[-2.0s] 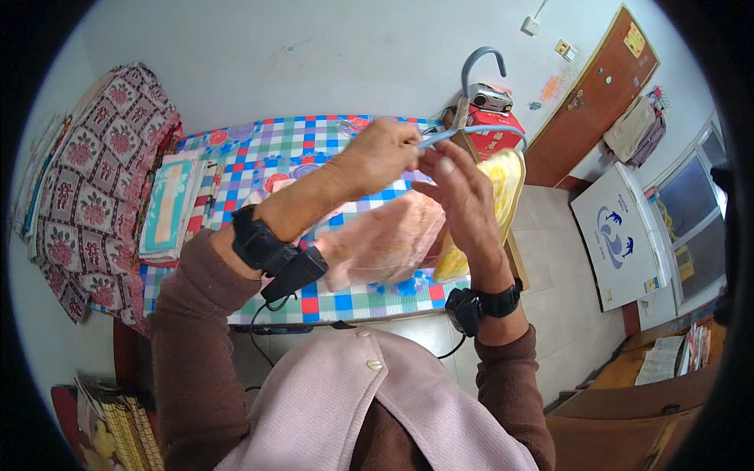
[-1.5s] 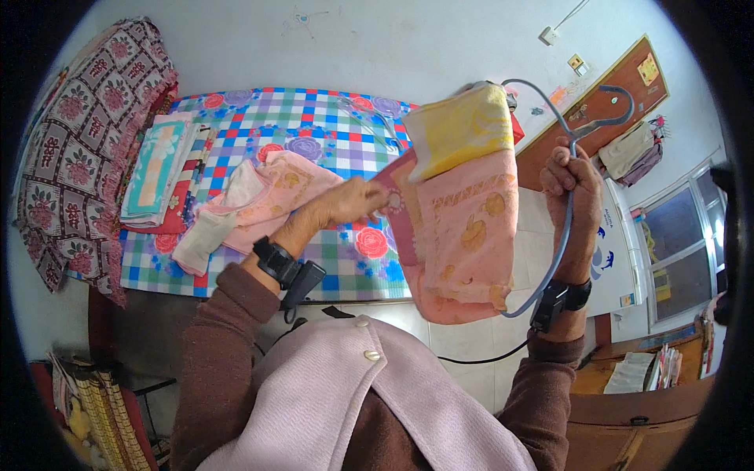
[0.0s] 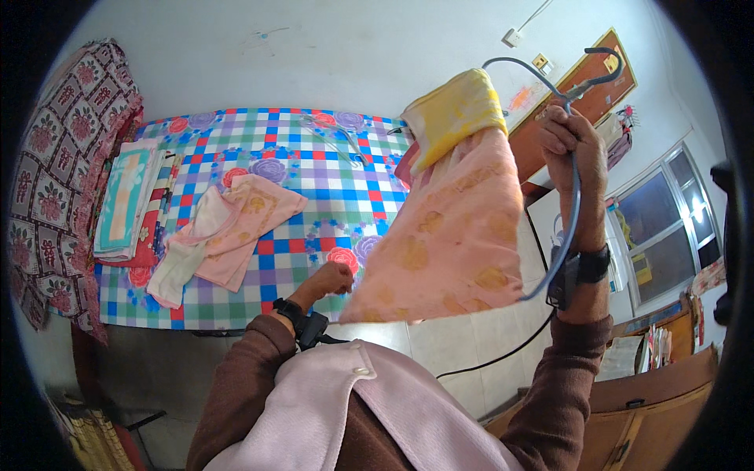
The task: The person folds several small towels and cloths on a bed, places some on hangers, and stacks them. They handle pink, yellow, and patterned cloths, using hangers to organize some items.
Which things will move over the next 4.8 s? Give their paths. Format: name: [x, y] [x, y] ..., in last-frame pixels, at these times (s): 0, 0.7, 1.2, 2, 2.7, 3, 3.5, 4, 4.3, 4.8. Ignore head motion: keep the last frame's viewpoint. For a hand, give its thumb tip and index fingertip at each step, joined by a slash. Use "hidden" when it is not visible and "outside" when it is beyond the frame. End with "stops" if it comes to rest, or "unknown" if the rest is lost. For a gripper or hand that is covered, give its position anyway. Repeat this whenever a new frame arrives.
blue clothes hanger: [567, 104] [601, 118] [577, 101] [541, 129] [594, 222] [528, 205] [386, 188] [354, 189] stops
yellow patterned towel: [455, 115] [447, 118] [438, 145] [435, 141] [507, 225] [492, 245] [437, 230] [398, 221] stops
pink mushroom-print towel: [448, 241] [471, 270] [469, 265] [431, 252] [487, 315] [472, 330] [376, 284] [369, 274] stops
pink mushroom-print towel: [250, 221] [250, 221] [250, 221] [250, 221] [250, 221] [250, 221] [250, 221] [250, 221] [250, 224] [285, 267]
cream cloth with pink trim: [188, 247] [188, 247] [188, 247] [188, 247] [188, 247] [188, 247] [188, 247] [188, 247] [188, 247] [227, 241]
dark pink patterned cloth: [406, 165] [378, 170] [393, 259] [381, 190] [445, 286] [456, 313] [421, 318] [426, 306] [429, 298] [429, 298]
left hand: [353, 276]/[351, 281] [400, 173]/[404, 178] [380, 230]/[379, 224] [299, 232]/[295, 220] [318, 288]/[315, 274] [268, 295]/[252, 279] [280, 307]/[246, 280] [283, 308]/[248, 282] [285, 310]/[249, 283] [275, 278]/[252, 271]
right hand: [568, 109]/[561, 107] [612, 155]/[598, 129] [587, 132]/[568, 107] [542, 145]/[533, 133] [592, 226]/[589, 221] [522, 210]/[522, 212] [387, 185]/[382, 189] [298, 237]/[290, 223] [279, 236]/[275, 232] [324, 308]/[322, 307]

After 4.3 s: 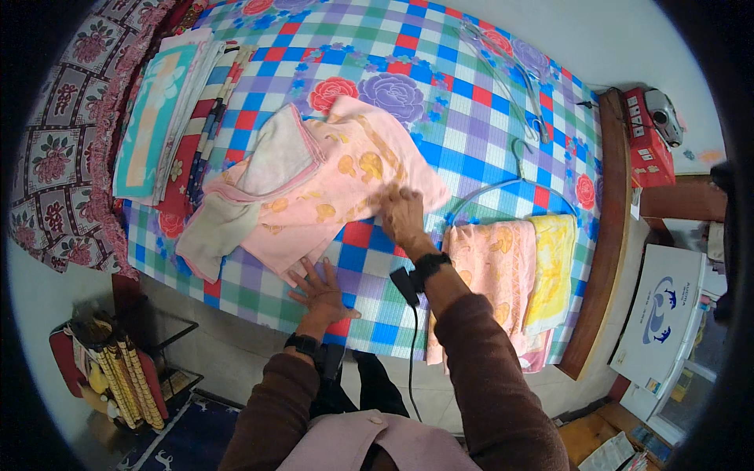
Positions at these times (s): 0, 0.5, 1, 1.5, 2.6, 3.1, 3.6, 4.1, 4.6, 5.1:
pink mushroom-print towel: [342, 179] [375, 319] [336, 345] [386, 445] outside outside outside [408, 362] [408, 335] [408, 310]
cream cloth with pink trim: [250, 191] [285, 251] [307, 180] stops
left hand: [359, 315]/[321, 260] [359, 282]/[329, 245] [291, 412]/[330, 315] outside/[218, 371] unknown
right hand: [384, 209]/[380, 198] [408, 382]/[407, 381] [410, 399]/[412, 372] [563, 395]/[556, 397] unknown

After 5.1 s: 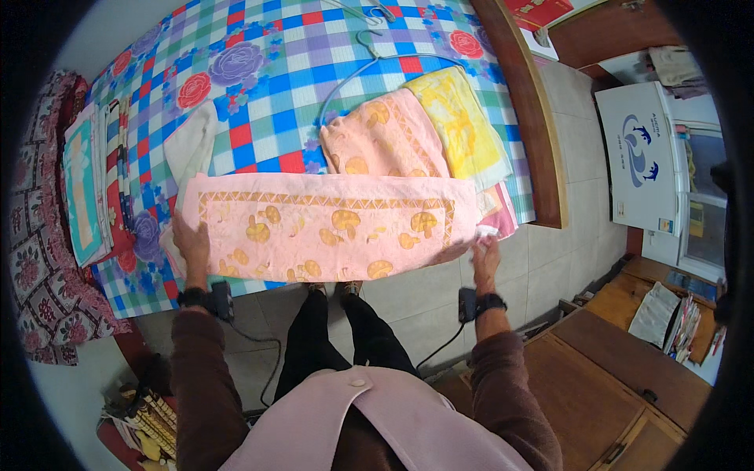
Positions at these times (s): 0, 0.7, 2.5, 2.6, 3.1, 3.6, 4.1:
blue clothes hanger: [377, 59] [377, 59] [675, 82] hidden [708, 270] [684, 336] hidden
yellow patterned towel: [461, 125] [461, 125] [611, 138] [629, 142] hidden hidden hidden
pink mushroom-print towel: [383, 141] [383, 141] [574, 166] [615, 198] [524, 429] outside hidden
pink mushroom-print towel: [333, 226] [345, 230] [621, 388] [647, 418] [655, 346] [704, 292] [598, 456]
left hand: [200, 223]/[175, 208] [224, 218]/[203, 199] [535, 120]/[497, 74] [641, 196]/[572, 93] outside outside unknown
right hand: [473, 240]/[487, 231] [471, 270]/[462, 257] [645, 440]/[648, 449] unknown

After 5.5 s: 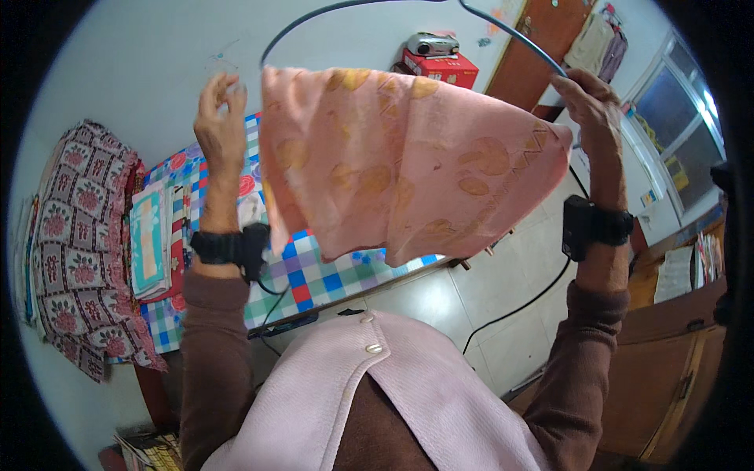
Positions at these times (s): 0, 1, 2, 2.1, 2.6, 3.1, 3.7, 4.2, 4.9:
blue clothes hanger: [462, 5] outside [522, 17] [532, 34] [534, 56] [523, 66] [544, 89] [544, 95] [514, 93]
pink mushroom-print towel: [401, 159] [430, 128] [400, 160] [420, 174] [440, 180] [436, 178] [443, 193] [441, 200] [423, 187]
cream cloth with pink trim: [250, 214] [250, 214] [250, 214] [250, 214] [250, 214] [265, 254] [266, 251] [260, 250] [233, 233]
dark pink patterned cloth: hidden [375, 215] hidden hidden [375, 232] [373, 226] hidden hidden hidden
left hand: [242, 86]/[238, 84] [283, 166]/[279, 169] [290, 110]/[297, 104] [255, 152]/[259, 145] [257, 300]/[245, 291] [279, 290]/[277, 285] [258, 256]/[259, 261] [235, 240]/[236, 234] [214, 234]/[224, 226]
right hand: [555, 79]/[556, 81] [606, 67]/[606, 77] [598, 93]/[596, 98] [600, 108]/[599, 115] [591, 124]/[595, 140] [577, 126]/[579, 140] [593, 157]/[594, 176] [592, 164]/[594, 180] [572, 163]/[572, 175]

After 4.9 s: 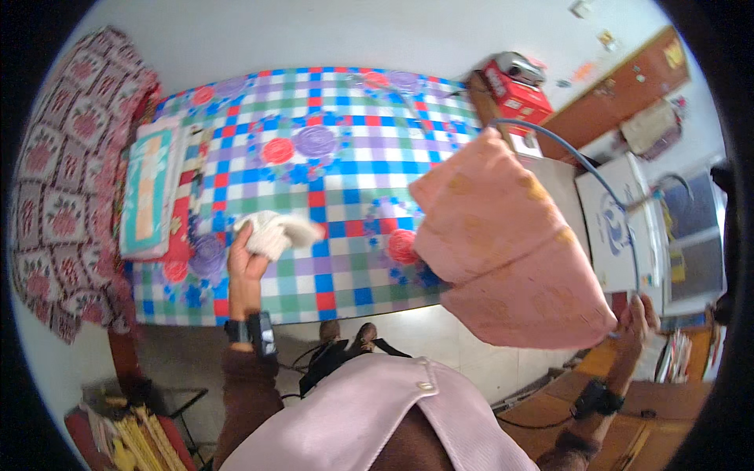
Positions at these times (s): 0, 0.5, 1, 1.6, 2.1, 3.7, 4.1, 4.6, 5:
blue clothes hanger: [626, 210] [589, 189] [567, 207] [593, 199] [595, 194] [655, 331] [658, 319] [655, 306] [668, 282]
pink mushroom-print towel: [507, 247] [527, 275] [528, 306] [534, 313] [529, 305] [613, 366] [634, 343] [645, 320] [663, 296]
cream cloth with pink trim: [278, 233] [436, 204] [462, 206] [448, 246] [435, 211] [604, 303] [629, 289] [654, 277] [671, 269]
left hand: [246, 221]/[259, 210] [475, 249]/[486, 210] [534, 196]/[533, 183] [392, 195]/[391, 174] [409, 125]/[398, 107] [526, 256]/[530, 234] [622, 258]/[621, 253] [631, 251]/[626, 253] [655, 242]/[652, 245]
right hand: [638, 297]/[633, 305] [615, 295]/[610, 297] [606, 325]/[601, 320] [623, 306]/[618, 302] [625, 307]/[620, 303] [648, 382]/[647, 381] [655, 363]/[652, 365] [653, 337]/[651, 339] [665, 307]/[664, 307]

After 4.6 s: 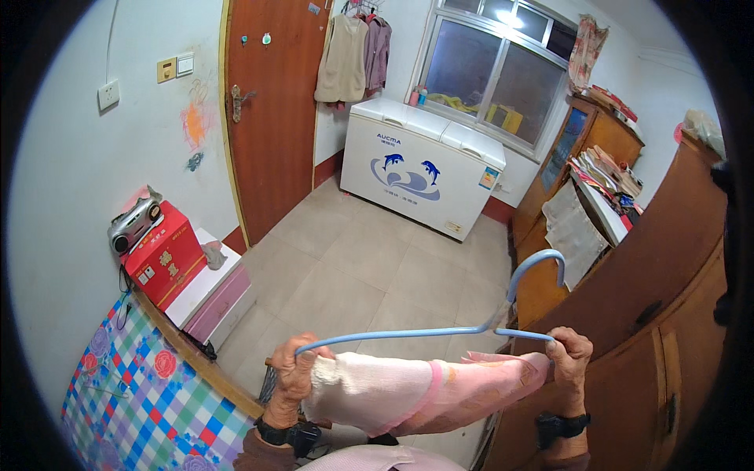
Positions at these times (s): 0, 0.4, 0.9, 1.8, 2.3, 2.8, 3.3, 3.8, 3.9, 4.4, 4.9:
blue clothes hanger: [490, 329] [491, 217] [440, 142] [386, 79] [353, 45] [353, 25] [365, 17] [361, 16] [360, 14] [352, 14] [350, 17]
pink mushroom-print towel: [483, 389] [481, 287] [444, 217] [397, 137] [371, 104] [369, 80] [369, 55] [370, 52] [370, 50] [364, 44] [365, 42]
cream cloth with pink trim: [371, 392] [419, 274] [393, 184] [368, 112] [338, 78] [339, 60] [349, 47] [350, 46] [350, 45] [344, 44] [344, 47]
dark pink patterned cloth: hidden hidden hidden hidden hidden hidden [359, 62] [352, 61] [351, 60] [346, 59] [346, 72]
left hand: [314, 349]/[320, 351] [358, 251]/[366, 254] [331, 164]/[335, 179] [325, 92]/[333, 99] [307, 64]/[310, 68] [317, 38]/[321, 43] [331, 17]/[332, 21] [335, 17]/[336, 20] [336, 15]/[336, 18] [332, 14]/[330, 17] [337, 47]/[329, 38]
right hand: [548, 340]/[549, 341] [530, 236]/[531, 236] [477, 162]/[476, 162] [419, 114]/[414, 118] [386, 71]/[383, 74] [379, 48]/[378, 49] [373, 37]/[381, 31] [365, 31]/[365, 27] [363, 29]/[364, 25] [354, 27]/[354, 25] [354, 50]/[354, 43]

